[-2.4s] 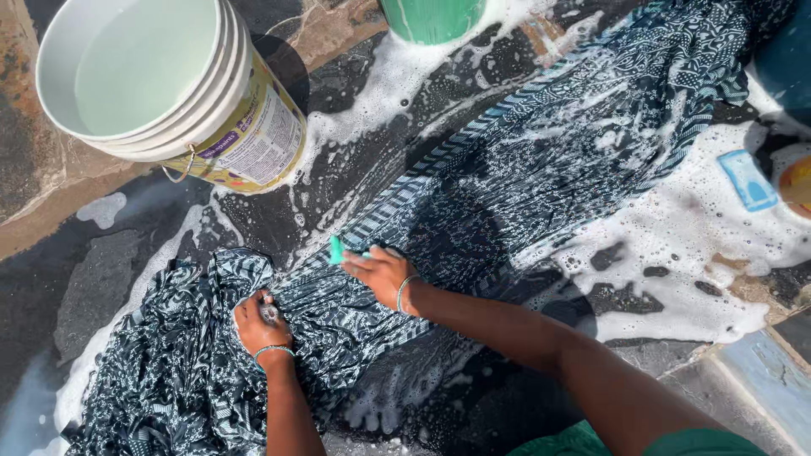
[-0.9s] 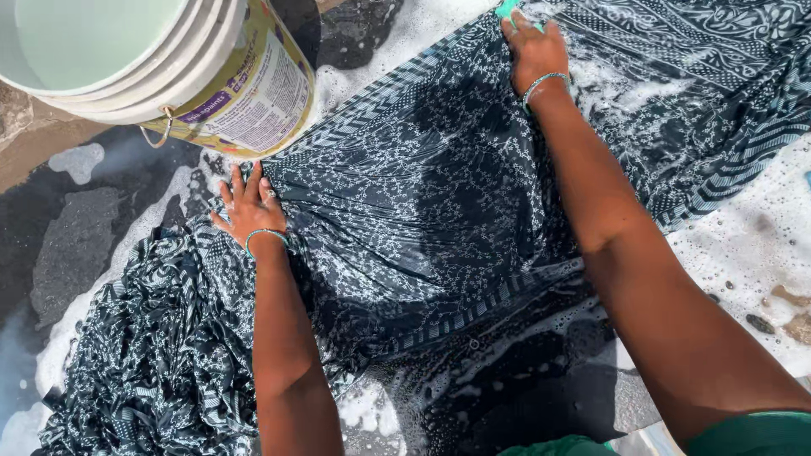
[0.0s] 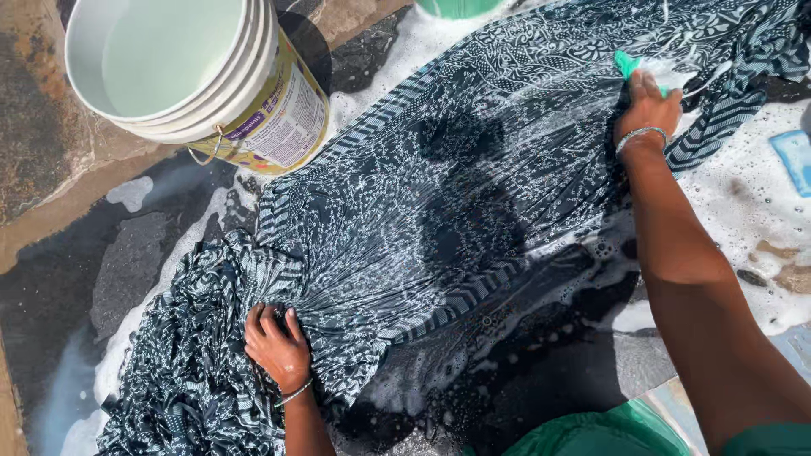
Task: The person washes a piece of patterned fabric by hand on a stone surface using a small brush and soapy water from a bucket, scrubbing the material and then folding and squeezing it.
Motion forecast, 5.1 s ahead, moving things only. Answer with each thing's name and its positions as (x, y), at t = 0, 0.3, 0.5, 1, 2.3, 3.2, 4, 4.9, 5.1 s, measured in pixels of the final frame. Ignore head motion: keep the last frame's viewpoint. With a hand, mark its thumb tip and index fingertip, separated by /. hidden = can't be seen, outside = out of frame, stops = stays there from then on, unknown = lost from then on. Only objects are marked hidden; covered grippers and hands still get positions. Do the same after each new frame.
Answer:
dark blue patterned fabric: (393, 234) (402, 220) (396, 232) (383, 243) (353, 238) (380, 224) (382, 206) (370, 227) (381, 222)
small green scrub brush: (640, 73) (328, 243) (564, 45) (534, 178) (382, 332) (700, 112) (444, 294) outside outside
left hand: (288, 310)/(275, 313) (309, 285)/(297, 278) (302, 287)/(290, 281) (274, 285)/(262, 281) (344, 318)/(327, 288) (355, 298)/(320, 279) (360, 283)/(358, 279) (460, 252)/(458, 249) (450, 273)/(447, 267)
right hand: (565, 122)/(552, 94) (347, 266)/(323, 254) (567, 86)/(555, 57) (486, 204)/(476, 180) (385, 341)/(360, 323) (617, 125)/(616, 97) (430, 272)/(413, 260) (497, 231)/(487, 228) (548, 173)/(538, 175)

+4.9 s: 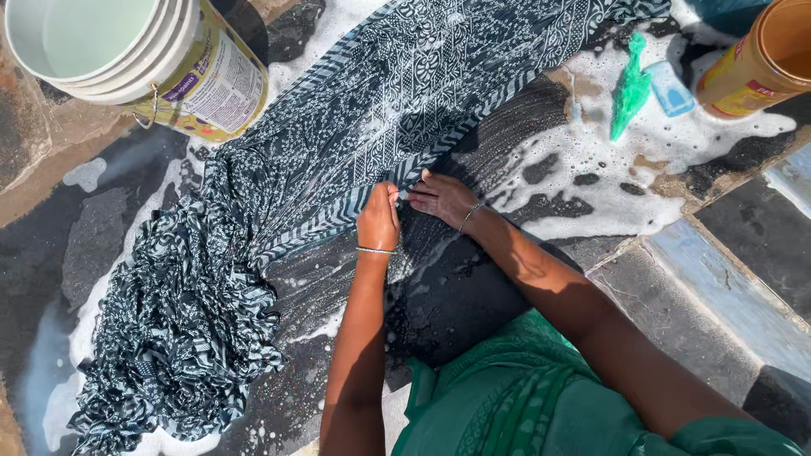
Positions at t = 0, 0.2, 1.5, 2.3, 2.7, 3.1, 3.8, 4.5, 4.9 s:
dark blue patterned fabric: (310, 184) (317, 177) (353, 157) (345, 181) (341, 176) (346, 186) (355, 178) (331, 196) (337, 202)
small green scrub brush: (630, 91) (630, 91) (630, 91) (630, 91) (630, 91) (630, 91) (630, 91) (350, 226) (557, 62)
blue soap bar: (669, 89) (669, 89) hidden (433, 196) (386, 254) (567, 82) (630, 96) (676, 141) (676, 141)
left hand: (392, 196)/(390, 193) (382, 214)/(380, 210) (328, 178)/(313, 158) (366, 230)/(354, 208) (357, 235)/(347, 212) (345, 240)/(332, 218) (319, 241)/(312, 219) (320, 244)/(312, 225) (317, 251)/(307, 231)
right hand: (435, 179)/(427, 179) (474, 118)/(466, 122) (664, 91)/(674, 66) (432, 205)/(429, 183) (398, 252)/(390, 234) (541, 92)/(548, 78) (607, 100)/(618, 86) (389, 235)/(371, 220) (545, 109)/(541, 78)

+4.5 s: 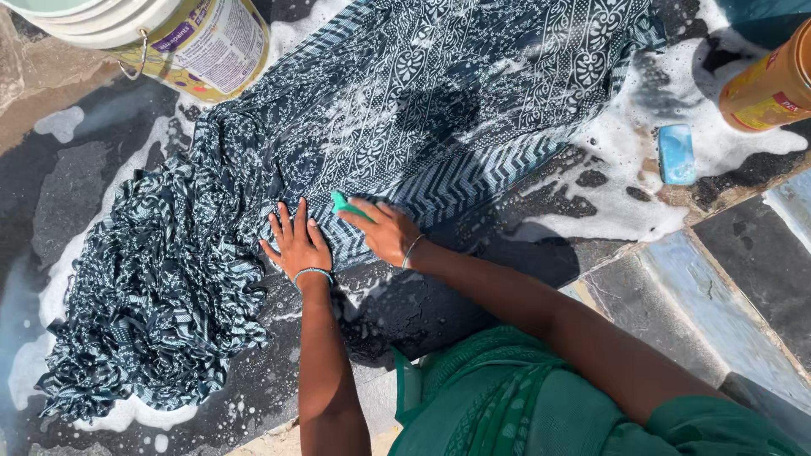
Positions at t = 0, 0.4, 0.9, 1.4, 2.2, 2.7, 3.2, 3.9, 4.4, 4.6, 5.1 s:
dark blue patterned fabric: (323, 171) (329, 178) (341, 179) (340, 176) (357, 144) (355, 172) (332, 189) (325, 199) (304, 222) (322, 227) (317, 230)
small green scrub brush: (352, 209) (595, 49) (621, 31) outside outside (581, 3) outside outside outside (279, 91) (304, 133)
left hand: (308, 221)/(300, 200) (304, 228)/(294, 206) (307, 232)/(292, 209) (285, 243)/(268, 220) (320, 148)/(304, 126) (334, 255)/(310, 247) (243, 262)/(233, 267) (281, 207)/(272, 200) (264, 226)/(252, 221) (307, 224)/(295, 208) (318, 241)/(302, 219)
right hand: (381, 218)/(364, 200) (555, 100)/(555, 67) (554, 93)/(553, 62) (541, 57)/(532, 32) (585, 15)/outside (545, 68)/(553, 47) (541, 37)/(540, 1) (417, 93)/(404, 73) (472, 30)/outside (343, 160)/(317, 149) (359, 172)/(332, 160)

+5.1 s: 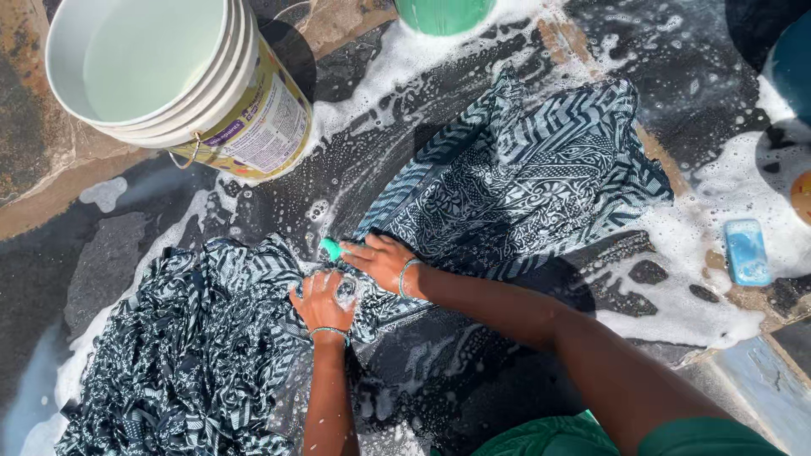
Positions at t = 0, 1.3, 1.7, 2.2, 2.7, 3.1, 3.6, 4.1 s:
dark blue patterned fabric: (342, 294) (322, 288) (318, 289) (313, 291) (306, 298) (306, 305) (302, 305) (321, 303)
small green scrub brush: (340, 250) (562, 172) (404, 300) (371, 291) (355, 286) (425, 161) (563, 174) (719, 129)
left hand: (343, 305)/(328, 283) (368, 318)/(359, 291) (368, 317)/(355, 287) (365, 325)/(348, 299) (369, 325)/(352, 307) (369, 328)/(351, 313) (358, 319)/(338, 303) (376, 289)/(330, 270)
right hand: (386, 238)/(361, 225) (548, 197)/(538, 176) (436, 291)/(414, 273) (392, 302)/(374, 291) (408, 284)/(375, 274) (438, 192)/(426, 183) (546, 208)/(537, 185) (661, 153)/(680, 126)

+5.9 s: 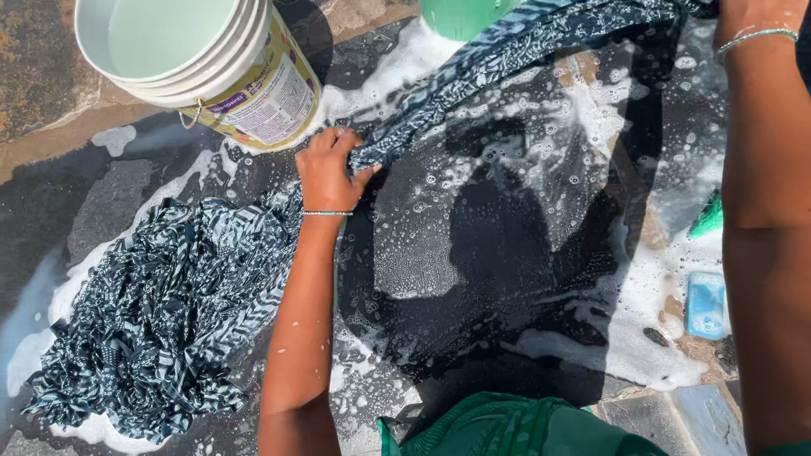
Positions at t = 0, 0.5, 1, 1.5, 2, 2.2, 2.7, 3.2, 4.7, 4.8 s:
dark blue patterned fabric: (298, 209) (338, 227) (331, 270) (347, 272) (281, 156) (314, 169) (352, 236) (373, 291) (394, 254) (408, 267)
left hand: (374, 178)/(357, 151) (413, 286)/(412, 268) (345, 246)/(342, 234) (398, 301)/(385, 264) (248, 174)/(237, 152) (304, 207)/(282, 177) (412, 294)/(403, 284) (407, 273)/(404, 264) (348, 332)/(342, 304) (361, 302)/(347, 260)

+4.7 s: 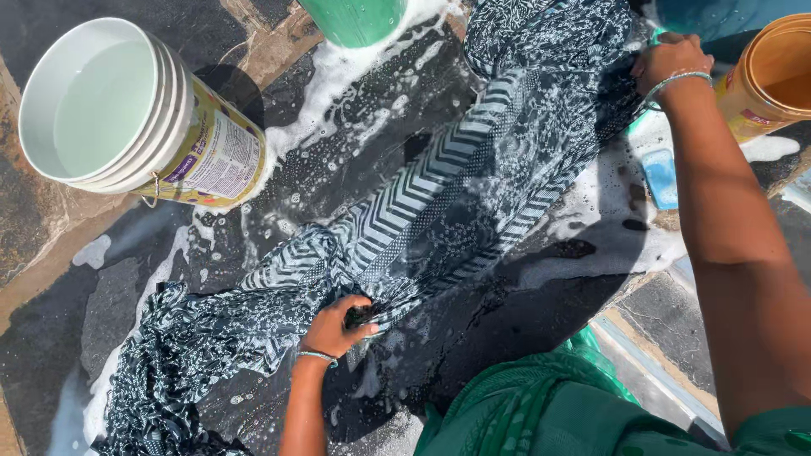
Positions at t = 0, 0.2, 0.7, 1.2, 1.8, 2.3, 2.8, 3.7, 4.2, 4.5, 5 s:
dark blue patterned fabric: (393, 247) (409, 251) (426, 177) (442, 122) (408, 151) (381, 194) (398, 193) (340, 114) (393, 238) (382, 249) (365, 241)
left hand: (378, 329)/(364, 309) (378, 297)/(352, 265) (444, 200)/(405, 152) (461, 132)/(407, 89) (434, 174)/(429, 151) (362, 191)/(340, 179) (250, 210)/(248, 217) (232, 234)/(187, 206) (376, 332)/(371, 308) (311, 283)/(283, 258) (302, 322)/(270, 295)
right hand: (635, 89)/(631, 71) (534, 142)/(550, 90) (528, 53)/(567, 24) (530, 21)/outside (504, 93)/(509, 56) (470, 117)/(452, 110) (430, 135)/(424, 131) (538, 6)/outside (595, 84)/(591, 56) (408, 175)/(393, 137) (468, 142)/(470, 92)

